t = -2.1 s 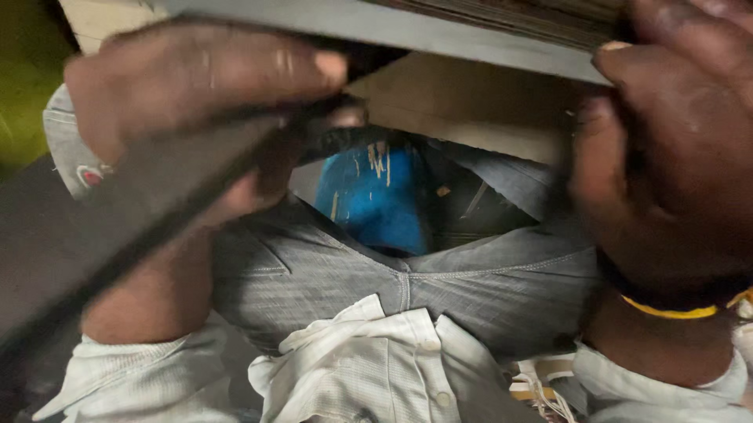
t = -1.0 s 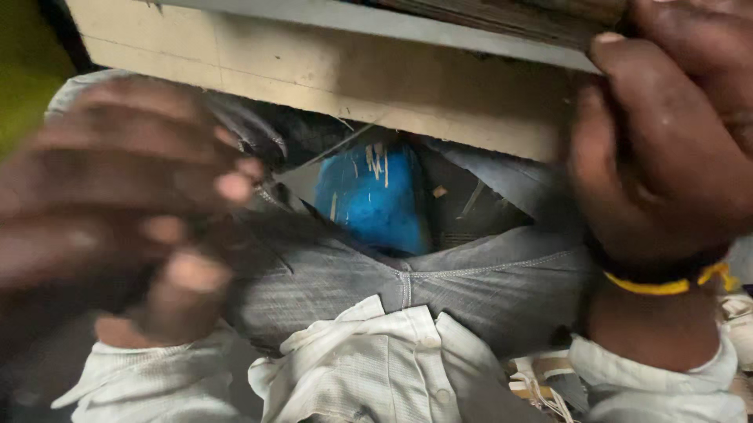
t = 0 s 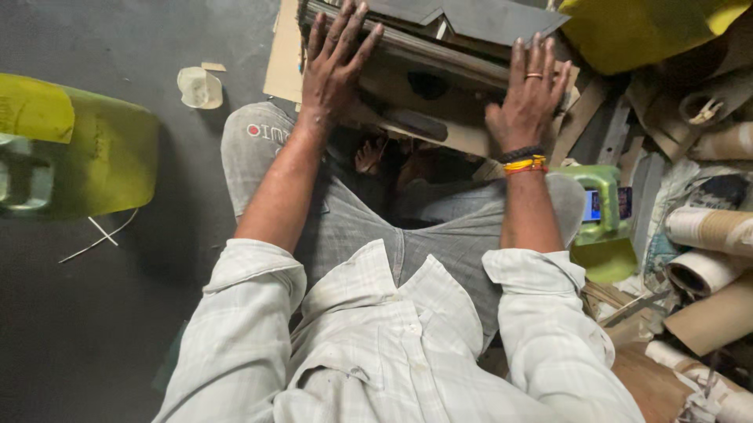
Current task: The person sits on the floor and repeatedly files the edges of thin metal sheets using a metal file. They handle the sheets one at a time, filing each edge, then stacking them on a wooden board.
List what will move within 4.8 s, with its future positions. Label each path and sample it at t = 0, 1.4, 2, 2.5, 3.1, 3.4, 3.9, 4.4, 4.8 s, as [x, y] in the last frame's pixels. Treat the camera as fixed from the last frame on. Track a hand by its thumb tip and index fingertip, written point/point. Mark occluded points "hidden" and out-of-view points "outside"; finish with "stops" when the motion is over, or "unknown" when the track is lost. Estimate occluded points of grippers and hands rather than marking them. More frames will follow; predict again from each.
thin grey notched metal sheet: [445, 9] outside outside outside outside outside [353, 46] [380, 16] [374, 49]
left hand: [362, 67]/[378, 26] outside outside outside outside outside [376, 52]/[385, 22] [269, 32]/[235, 23] [262, 34]/[241, 25]
right hand: [495, 104]/[523, 45] [520, 32]/[558, 7] [620, 31]/[631, 13] [578, 11]/outside outside outside [417, 52]/[407, 34] [408, 43]/[414, 31] [398, 57]/[410, 53]

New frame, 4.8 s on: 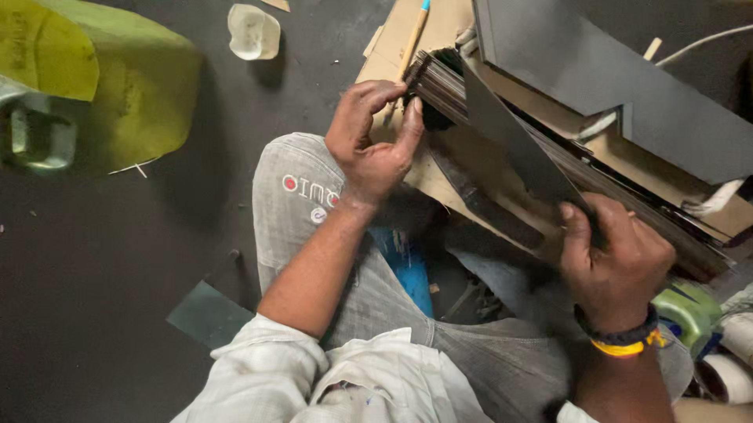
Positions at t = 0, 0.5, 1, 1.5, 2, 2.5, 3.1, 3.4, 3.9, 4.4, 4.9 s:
dark flat metal file: [480, 201] [480, 201] [480, 201] [480, 201] [480, 201] [480, 201] [480, 201] [480, 201] [480, 201] [445, 209] [419, 131]
thin grey notched metal sheet: [535, 165] [539, 167] [530, 168] [534, 170] [530, 164] [533, 169] [531, 179] [529, 184] [528, 190] [495, 170] [496, 165]
left hand: [417, 102]/[399, 86] [408, 97]/[405, 69] [437, 98]/[417, 75] [436, 101]/[416, 81] [421, 126]/[417, 86] [421, 98]/[412, 77] [311, 81]/[308, 87] [296, 88]/[293, 82] [338, 92]/[341, 74] [447, 211]/[468, 196] [481, 161]/[470, 134]
right hand: [567, 204]/[583, 205] [571, 216]/[584, 217] [560, 206]/[571, 206] [557, 199]/[568, 204] [545, 185]/[554, 186] [547, 191]/[557, 192] [574, 247]/[578, 231] [573, 255]/[575, 229] [571, 247]/[575, 222] [579, 252]/[588, 229] [593, 249]/[606, 226]

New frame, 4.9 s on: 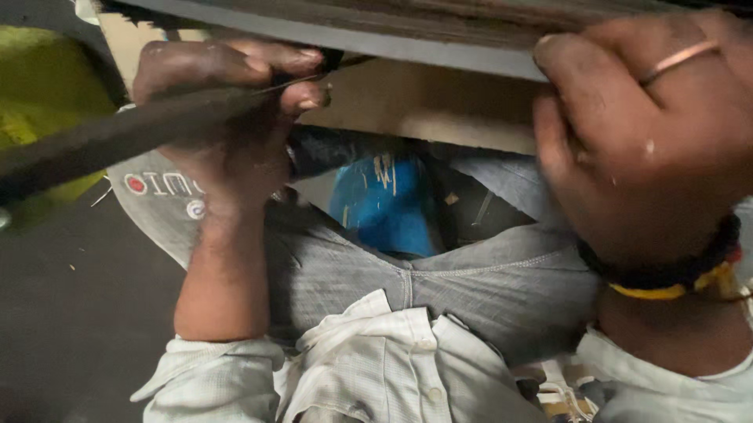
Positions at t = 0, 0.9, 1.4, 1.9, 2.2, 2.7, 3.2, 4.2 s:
dark flat metal file: [159, 121] [173, 104] [178, 89] [280, 161] [281, 148] [315, 158] [266, 123] [323, 147]
left hand: [303, 88]/[239, 66] [337, 70]/[289, 63] [326, 66]/[288, 60] [377, 95]/[355, 94] [387, 95]/[349, 86] [391, 108]/[362, 114] [368, 96]/[349, 87] [400, 120]/[386, 121]
right hand: [617, 96]/[621, 50] [607, 87]/[615, 40] [599, 80]/[606, 31] [587, 76]/[591, 33] [582, 76]/[585, 33] [569, 75]/[566, 35] [563, 81]/[552, 47] [560, 75]/[540, 40]

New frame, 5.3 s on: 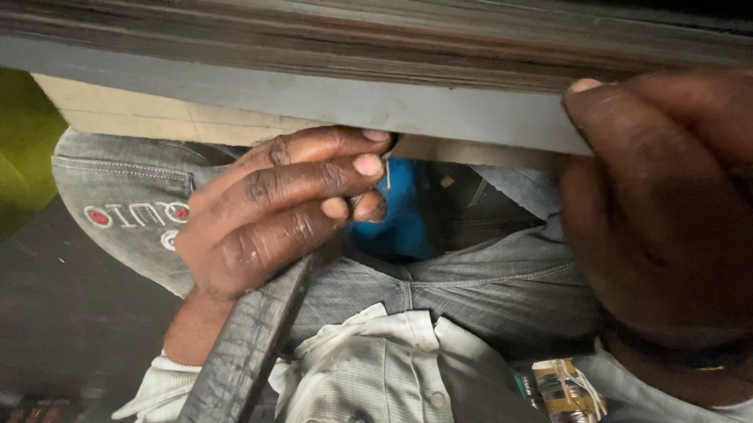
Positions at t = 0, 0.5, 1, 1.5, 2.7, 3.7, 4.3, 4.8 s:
dark flat metal file: [282, 294] [343, 308] [323, 261] [334, 245] [319, 270] [320, 257] [313, 267] [313, 264]
thin grey notched metal sheet: [371, 105] [376, 97] [414, 71] [403, 76] [383, 109] [396, 108] [390, 128] [376, 138]
left hand: [373, 216]/[352, 202] [398, 195]/[390, 202] [412, 162]/[385, 172] [386, 167]/[388, 141] [403, 169]/[373, 190] [414, 191]/[370, 186] [414, 200]/[368, 198] [400, 211]/[372, 203]
right hand: [588, 146]/[575, 109] [621, 155]/[613, 117] [588, 146]/[570, 106] [580, 146]/[562, 100] [594, 191]/[612, 144] [588, 186]/[584, 138] [604, 168]/[573, 122] [591, 172]/[583, 96]

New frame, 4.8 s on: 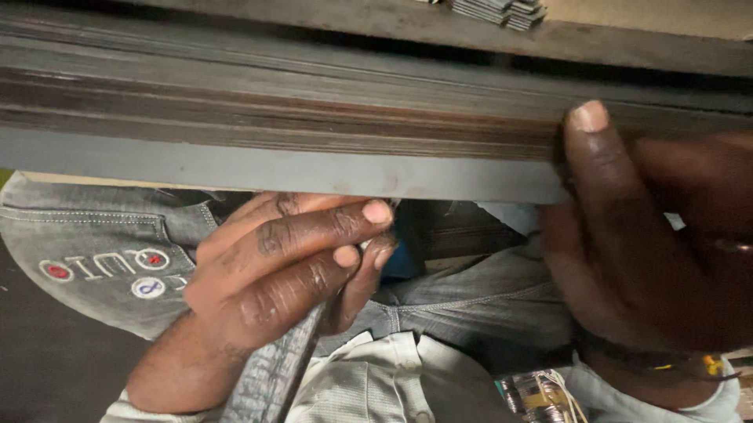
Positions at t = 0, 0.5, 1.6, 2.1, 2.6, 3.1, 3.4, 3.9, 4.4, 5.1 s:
dark flat metal file: [296, 335] [251, 352] [385, 213] stops
thin grey notched metal sheet: [353, 173] [354, 161] [464, 195] [443, 88] [461, 24] [464, 63] [464, 63] [464, 63] [464, 63] hidden
left hand: [384, 253]/[355, 255] [360, 247]/[316, 264] [80, 232]/[56, 251] [32, 91]/[7, 75] [116, 46]/[49, 3] outside outside outside outside outside
right hand: [571, 203]/[563, 141] [576, 188]/[561, 144] [636, 276]/[643, 302] [679, 202]/[671, 209] [689, 139]/[678, 140] [686, 149]/outside [686, 148]/outside [664, 144]/[747, 111] [669, 154]/outside [508, 40]/outside

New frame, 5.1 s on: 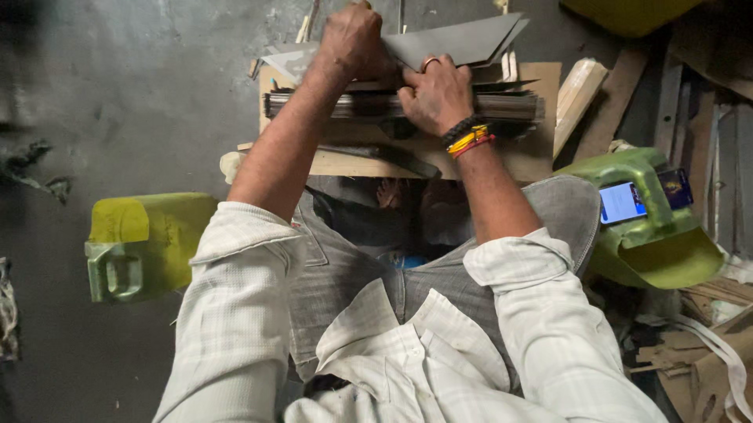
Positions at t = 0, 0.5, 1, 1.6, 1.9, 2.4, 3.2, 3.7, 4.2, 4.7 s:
thin grey notched metal sheet: [394, 47] [401, 58] [420, 134] [425, 143] [410, 159] [409, 160] [410, 153] [404, 161] [407, 162] [366, 151]
left hand: [386, 59]/[369, 39] [390, 55]/[372, 21] [395, 153]/[405, 115] [405, 169]/[440, 150] [421, 177]/[450, 163] [425, 174]/[449, 151] [426, 171]/[447, 145] [424, 171]/[443, 142] [427, 157]/[457, 136] [411, 141]/[431, 93]
right hand: [407, 93]/[409, 81] [425, 82]/[426, 61] [473, 132]/[473, 121] [495, 154]/[524, 152] [501, 169]/[524, 165] [506, 171]/[524, 164] [499, 152]/[519, 151] [497, 154]/[521, 161] [518, 159]/[524, 165] [521, 119]/[529, 105]

